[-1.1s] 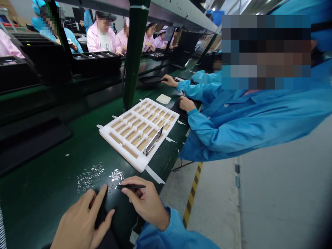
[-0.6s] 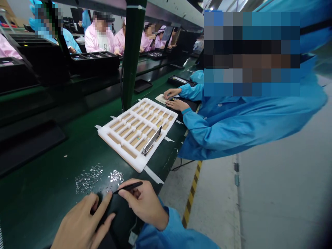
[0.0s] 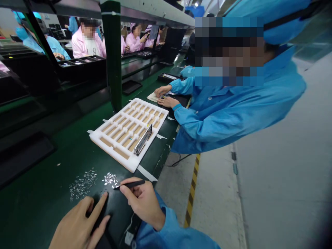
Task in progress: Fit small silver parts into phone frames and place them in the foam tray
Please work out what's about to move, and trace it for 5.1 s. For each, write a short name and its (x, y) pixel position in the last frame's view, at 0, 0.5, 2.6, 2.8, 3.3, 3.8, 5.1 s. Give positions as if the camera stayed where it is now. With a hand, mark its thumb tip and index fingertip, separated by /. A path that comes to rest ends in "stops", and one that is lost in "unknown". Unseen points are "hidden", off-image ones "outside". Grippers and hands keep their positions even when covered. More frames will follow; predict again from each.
black tweezers: (130, 185) (128, 185) (122, 212) (105, 229) (99, 229) (100, 228) outside
silver phone frame: (144, 140) (144, 140) outside outside outside outside outside
left hand: (103, 214)/(107, 195) (139, 150)/(137, 144) outside/(88, 240) (78, 248)/(90, 238) (78, 248)/(91, 240) (82, 247)/(92, 243) outside/(83, 241)
right hand: (120, 186)/(119, 186) (119, 187)/(117, 184) (105, 223)/(102, 223) (90, 244)/(88, 243) (87, 242)/(85, 242) (89, 238)/(85, 241) outside

